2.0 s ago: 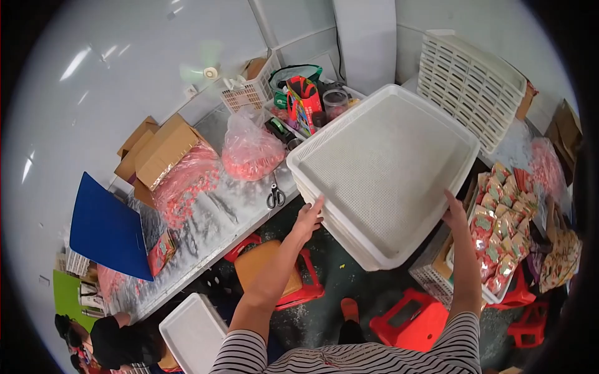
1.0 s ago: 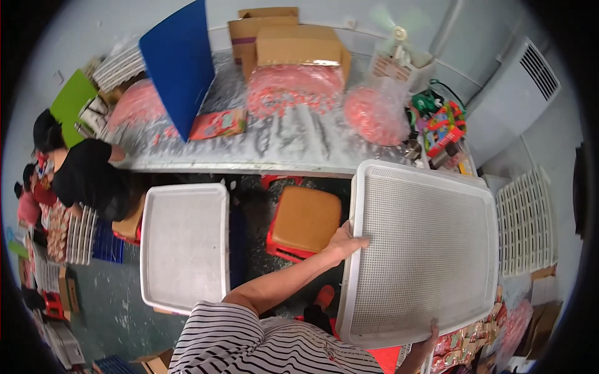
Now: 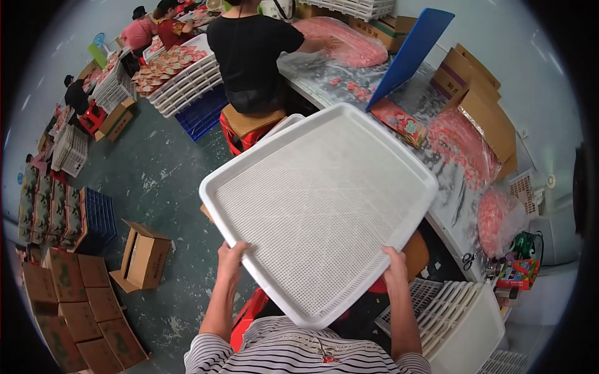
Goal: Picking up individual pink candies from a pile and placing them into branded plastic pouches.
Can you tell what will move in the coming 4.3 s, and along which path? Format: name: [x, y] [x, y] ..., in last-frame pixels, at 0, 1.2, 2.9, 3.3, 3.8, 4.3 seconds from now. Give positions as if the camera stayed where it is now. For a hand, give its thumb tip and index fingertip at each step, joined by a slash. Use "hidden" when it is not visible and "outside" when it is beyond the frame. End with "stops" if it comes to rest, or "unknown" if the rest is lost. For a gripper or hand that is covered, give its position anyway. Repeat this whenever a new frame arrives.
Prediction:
stack of white perforated trays: [318, 213] [290, 189] [296, 154] stops
red stool with tan cushion: [412, 257] [412, 257] [397, 255] [401, 251] hidden hidden
left hand: [245, 245]/[243, 240] [230, 241]/[232, 239] [372, 202]/[375, 184] [412, 195]/[417, 181] [405, 191]/[412, 177] [411, 186]/[418, 173]
right hand: [383, 248]/[382, 239] [331, 231]/[333, 226] [399, 283]/[399, 287] [432, 242]/[436, 248] [439, 229]/[449, 221] [446, 224]/[455, 218]

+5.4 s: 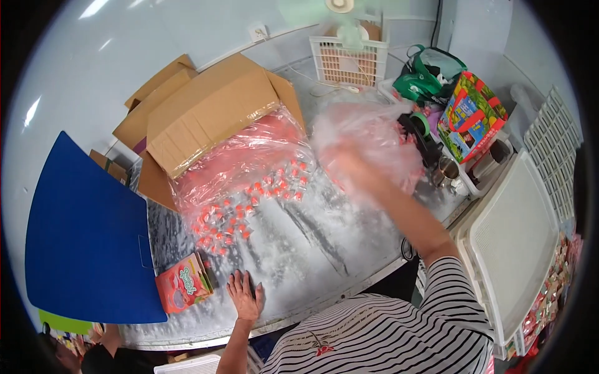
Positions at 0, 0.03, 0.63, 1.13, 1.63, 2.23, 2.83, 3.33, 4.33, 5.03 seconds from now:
clear plastic candy bag: [367, 150] [364, 153] [351, 188] [357, 189] [333, 195] [304, 217] [300, 233] [290, 236] [255, 230] [285, 215]
pile of wrapped pink candies: [370, 157] [370, 158] [361, 181] [367, 180] [342, 179] [315, 209] [304, 227] [293, 230] [289, 227] [303, 214]
left hand: [260, 286]/[245, 271] [260, 284]/[244, 270] [330, 223]/[323, 195] [321, 197]/[319, 188] [258, 199]/[263, 192] [270, 249]/[258, 232] [360, 306]/[369, 300] [386, 319]/[389, 310] [141, 216]/[150, 224] [331, 251]/[331, 243]
right hand: [325, 154]/[324, 144] [308, 168]/[309, 153] [312, 286]/[307, 275] [418, 199]/[419, 197] [382, 174]/[377, 166] [277, 308]/[271, 302] [361, 263]/[356, 257] [358, 196]/[352, 198] [298, 130]/[300, 144] [381, 174]/[387, 163]

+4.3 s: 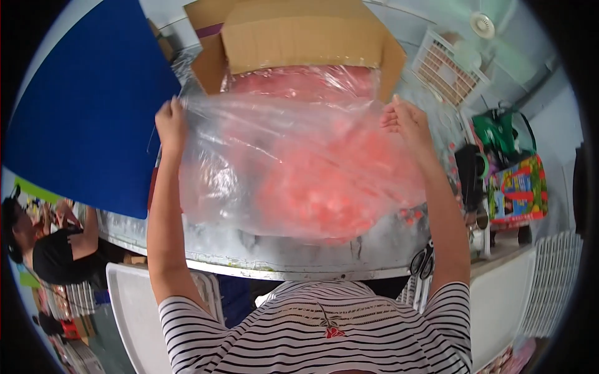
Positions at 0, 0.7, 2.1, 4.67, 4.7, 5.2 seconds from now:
clear plastic candy bag: [299, 168] [324, 168] [297, 149] [421, 208] [419, 207] [424, 85]
pile of wrapped pink candies: [332, 182] [346, 179] [305, 170] [349, 289] [349, 290] [293, 189]
left hand: [176, 97]/[180, 110] [354, 226]/[359, 218] [308, 229]/[305, 213] [558, 161]/[542, 125] [548, 158]/[533, 128] [270, 101]/[274, 97]
right hand: [395, 99]/[387, 112] [424, 182]/[432, 176] [412, 134]/[417, 142] unknown

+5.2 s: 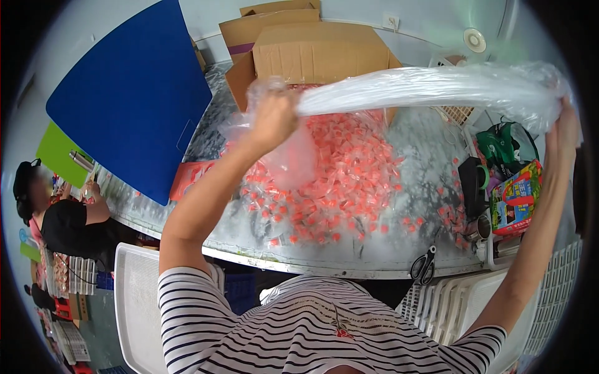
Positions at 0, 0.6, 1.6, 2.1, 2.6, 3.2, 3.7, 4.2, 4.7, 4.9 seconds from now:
clear plastic candy bag: [407, 92] [359, 170] [308, 244] [381, 195] [325, 226] [339, 174] [365, 242] [351, 188] [358, 201] [353, 196]
left hand: [287, 109]/[289, 106] [263, 126]/[250, 118] [330, 250]/[345, 239] [348, 224]/[358, 216] [343, 191]/[344, 194] [320, 94]/[305, 90] [400, 222]/[391, 224] [354, 151]/[352, 140] [353, 195]/[364, 167] [349, 187]/[352, 166]

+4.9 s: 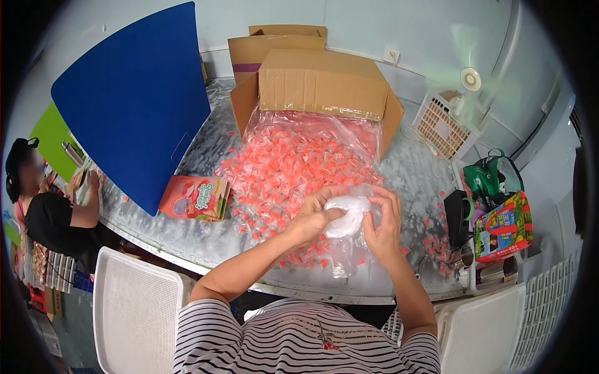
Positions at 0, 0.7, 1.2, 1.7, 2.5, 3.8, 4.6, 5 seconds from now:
clear plastic candy bag: [348, 224] [318, 201] [312, 238] [286, 151] hidden hidden hidden hidden
pile of wrapped pink candies: [295, 182] [295, 182] [295, 182] [295, 182] [295, 182] [316, 184] [316, 179] [311, 178]
left hand: [346, 215]/[349, 195] [313, 210]/[310, 184] [294, 214]/[296, 202] [230, 246]/[229, 243] [226, 250]/[223, 247] [301, 223]/[286, 193] [298, 225]/[283, 195] [297, 228]/[281, 197]
right hand: [368, 211]/[373, 198] [326, 216]/[332, 209] [311, 236]/[310, 235] [311, 95]/[314, 101] [399, 241]/[397, 238] [433, 265]/[442, 264] [427, 220]/[441, 217] [421, 202]/[427, 201]

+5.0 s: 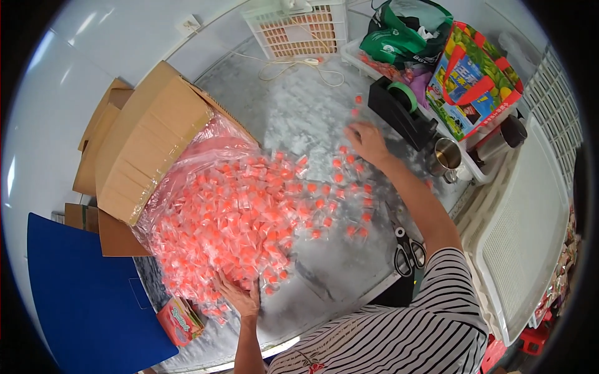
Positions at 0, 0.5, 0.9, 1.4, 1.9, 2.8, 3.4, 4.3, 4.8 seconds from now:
pile of wrapped pink candies: [225, 224] [224, 228] [234, 227] [236, 224] [237, 225] [237, 230] [240, 223] stops
left hand: [257, 278]/[219, 270] [259, 279]/[219, 270] [256, 276]/[219, 268] [255, 272]/[218, 265] [256, 270]/[220, 264] [259, 276]/[223, 269] [254, 319]/[232, 315] stops
right hand: [348, 131]/[353, 121] [318, 146]/[321, 129] [301, 201]/[301, 183] [371, 192]/[383, 174] [354, 215]/[356, 193] [323, 267]/[325, 223] [320, 270]/[315, 254] [320, 271]/[315, 257] [387, 110]/[403, 91]

